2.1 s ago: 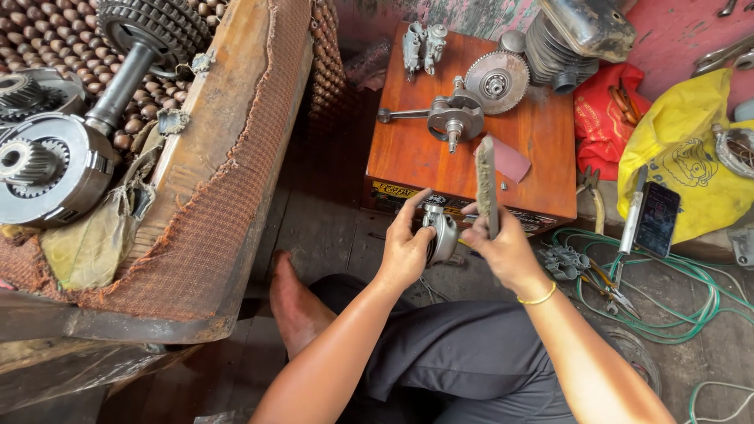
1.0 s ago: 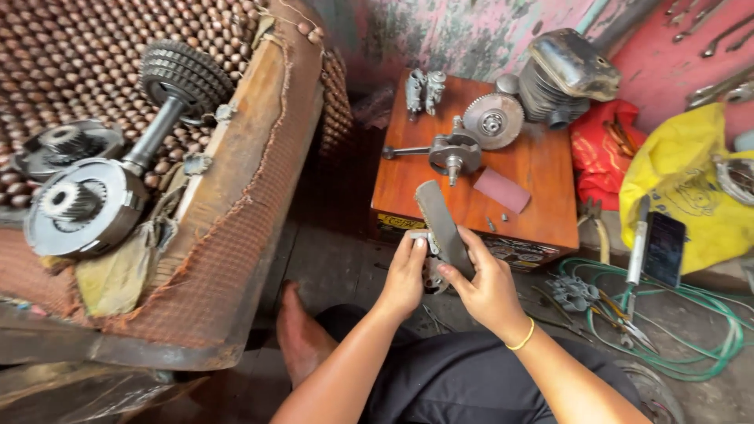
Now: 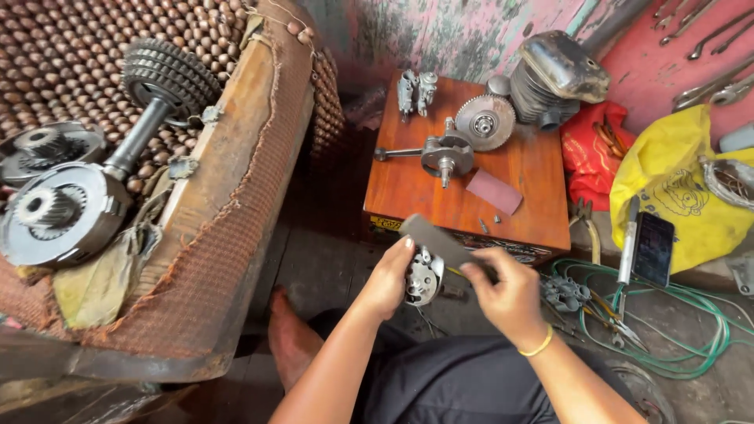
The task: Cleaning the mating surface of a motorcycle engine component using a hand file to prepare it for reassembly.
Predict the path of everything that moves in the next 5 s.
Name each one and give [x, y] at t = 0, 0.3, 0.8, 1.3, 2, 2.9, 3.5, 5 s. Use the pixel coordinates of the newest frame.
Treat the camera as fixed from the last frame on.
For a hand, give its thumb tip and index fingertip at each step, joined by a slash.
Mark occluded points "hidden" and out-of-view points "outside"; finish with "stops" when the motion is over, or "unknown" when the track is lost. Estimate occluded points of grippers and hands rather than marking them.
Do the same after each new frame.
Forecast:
small silver engine component: [422, 276] [420, 275] [422, 278] [415, 266] [436, 276] [438, 269] [425, 259] [432, 266]
flat grey file-like wire brush: [454, 252] [446, 255] [441, 253] [528, 210] [461, 250] [509, 229] [513, 248] [468, 269]
left hand: [422, 238]/[426, 230] [413, 244]/[422, 231] [413, 245]/[422, 234] [396, 244]/[429, 240] [427, 251]/[441, 242] [423, 250]/[457, 244] [398, 236]/[433, 227] [420, 249]/[442, 238]
right hand: [462, 265]/[469, 258] [450, 268]/[461, 263] [447, 263]/[458, 256] [537, 226]/[534, 229] [461, 252]/[479, 257] [520, 237]/[506, 242] [495, 267]/[505, 246] [483, 249]/[479, 205]

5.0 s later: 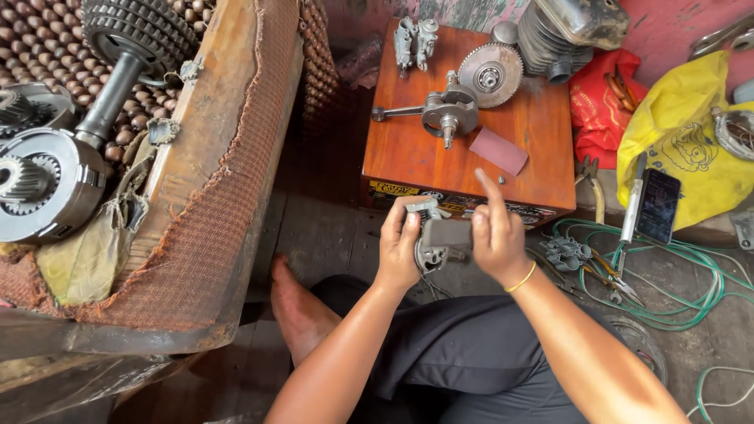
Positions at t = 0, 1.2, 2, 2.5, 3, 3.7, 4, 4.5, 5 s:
small silver engine component: [429, 233] [438, 229] [422, 250] [444, 252] [441, 255] [435, 240] [433, 238] [426, 232] [434, 248]
flat grey file-like wire brush: [467, 234] [461, 251] [467, 291] [470, 269] [477, 263] [455, 249] [450, 254] [449, 260] [478, 255]
left hand: [417, 215]/[439, 203] [430, 224]/[444, 206] [394, 231]/[433, 218] [442, 234]/[455, 228] [441, 233]/[451, 228] [427, 207]/[443, 223] [427, 204]/[439, 216] [423, 198]/[429, 204] [450, 221]/[443, 226]
right hand: [482, 214]/[478, 167] [472, 228]/[465, 176] [473, 256]/[469, 215] [485, 234]/[469, 186] [497, 216]/[489, 176] [482, 226]/[479, 181] [475, 230]/[467, 187] [458, 234]/[463, 186] [485, 220]/[473, 171]

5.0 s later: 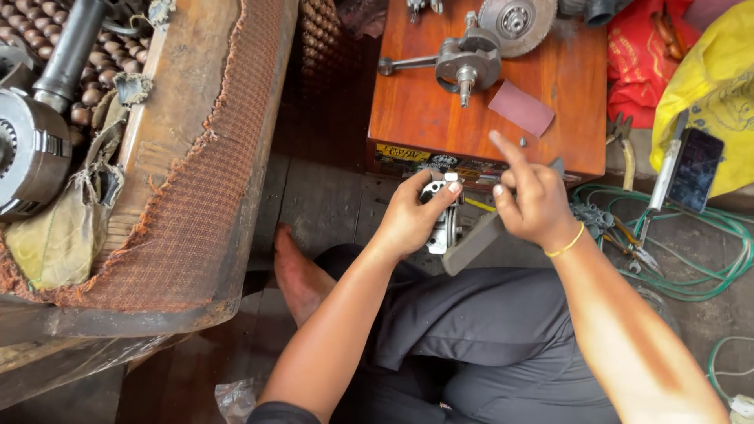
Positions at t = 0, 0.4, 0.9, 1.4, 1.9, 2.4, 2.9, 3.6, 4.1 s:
small silver engine component: [444, 217] [434, 207] [443, 216] [396, 182] [401, 180] [390, 177] [352, 164] [385, 179] [374, 175]
flat grey file-like wire brush: [492, 226] [537, 200] [472, 240] [477, 172] [436, 190] [429, 216] [446, 203] [421, 206] [423, 222]
left hand: [463, 188]/[454, 193] [437, 175]/[445, 179] [460, 193]/[457, 195] [367, 149]/[388, 152] [384, 150]/[374, 150] [377, 148]/[367, 152] [315, 135]/[323, 144] [372, 149]/[377, 152] [346, 146]/[358, 146]
right hand: [502, 187]/[493, 132] [565, 164]/[585, 105] [480, 208]/[468, 141] [479, 196]/[486, 150] [415, 218]/[432, 163] [417, 233]/[422, 184] [432, 229]/[448, 180] [410, 237]/[420, 191] [411, 250]/[416, 202]

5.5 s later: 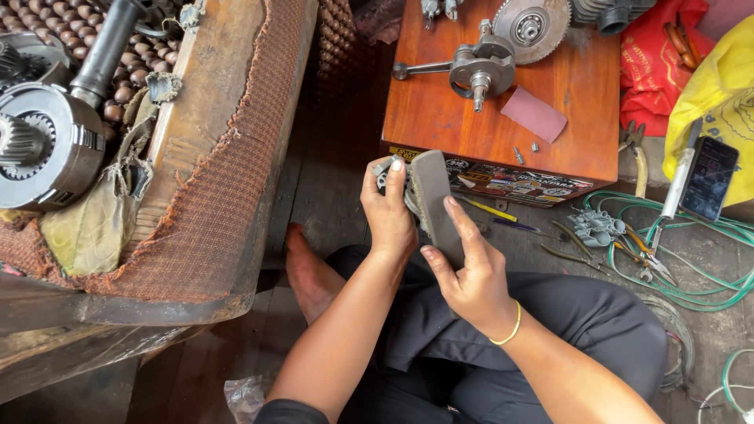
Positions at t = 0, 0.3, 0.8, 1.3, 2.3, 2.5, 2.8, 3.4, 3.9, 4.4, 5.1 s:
small silver engine component: [405, 191] [414, 190] [424, 190] [421, 188] [418, 187] [421, 189] [427, 190] [418, 184] [409, 183] [405, 183] [406, 197]
flat grey file-like wire brush: [443, 221] [472, 212] [474, 212] [472, 220] [470, 222] [474, 221] [477, 222] [460, 219] [461, 221] [451, 228] [468, 235]
left hand: [401, 165]/[401, 163] [419, 163]/[405, 150] [420, 174]/[416, 160] [419, 168]/[409, 154] [417, 174]/[373, 130] [417, 175]/[376, 128] [427, 181]/[378, 132] [418, 176]/[366, 135] [378, 162]/[355, 139] [385, 166]/[359, 136] [396, 181]/[360, 129]
right hand: [424, 248]/[449, 203] [452, 235]/[477, 195] [473, 219]/[482, 178] [471, 226]/[479, 184] [469, 227]/[473, 184] [473, 224]/[477, 180] [474, 225]/[483, 179] [459, 225]/[469, 182] [460, 231]/[473, 186] [451, 236]/[458, 194] [469, 247]/[475, 202]

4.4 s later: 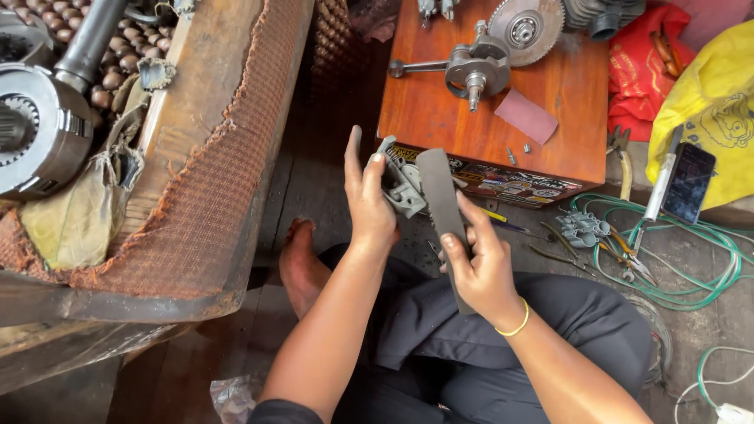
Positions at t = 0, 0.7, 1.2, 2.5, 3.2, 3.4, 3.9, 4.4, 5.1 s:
small silver engine component: [403, 180] [405, 195] [418, 197] [396, 194] [402, 180] [415, 187] [420, 194] [404, 194] [451, 203]
flat grey file-like wire brush: [449, 227] [466, 235] [466, 228] [461, 238] [469, 222] [462, 218] [458, 218] [440, 221] [496, 192]
left hand: [384, 162]/[357, 130] [395, 177]/[360, 123] [410, 182]/[377, 130] [376, 177]/[354, 113] [373, 160]/[387, 145] [387, 169]/[401, 160] [397, 170]/[410, 167] [387, 166]/[405, 161] [418, 184]/[457, 185]
right hand: [449, 236]/[457, 194] [467, 247]/[474, 202] [466, 239]/[476, 193] [464, 252]/[469, 209] [464, 239]/[486, 193] [456, 230]/[473, 194] [449, 227]/[468, 195] [440, 241]/[447, 211] [461, 222]/[494, 175]

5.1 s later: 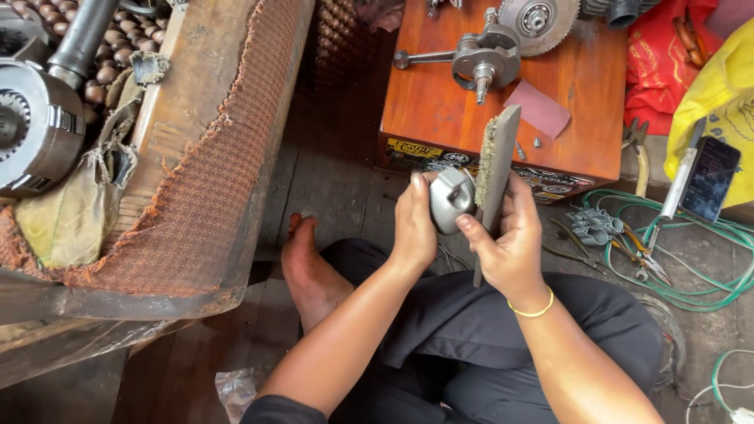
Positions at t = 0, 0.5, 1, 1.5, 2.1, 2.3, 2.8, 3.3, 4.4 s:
small silver engine component: [450, 199] [449, 205] [446, 201] [470, 206] [457, 204] [444, 195] [410, 182] [425, 198] [373, 183]
flat grey file-like wire brush: [495, 186] [490, 191] [481, 193] [527, 167] [493, 199] [496, 207] [543, 188] [501, 224] [503, 257]
left hand: [415, 180]/[455, 180] [427, 184]/[457, 170] [442, 185]/[439, 167] [466, 203]/[461, 178] [443, 189]/[457, 174] [426, 190]/[436, 163] [381, 169]/[408, 153] [400, 179]/[420, 175] [335, 155]/[363, 160]
right hand: [460, 217]/[493, 169] [496, 212]/[509, 166] [475, 212]/[497, 165] [523, 186]/[545, 145] [509, 197]/[496, 210] [502, 207]/[510, 217] [555, 179]/[541, 200] [514, 201]/[494, 180] [481, 271]/[476, 251]

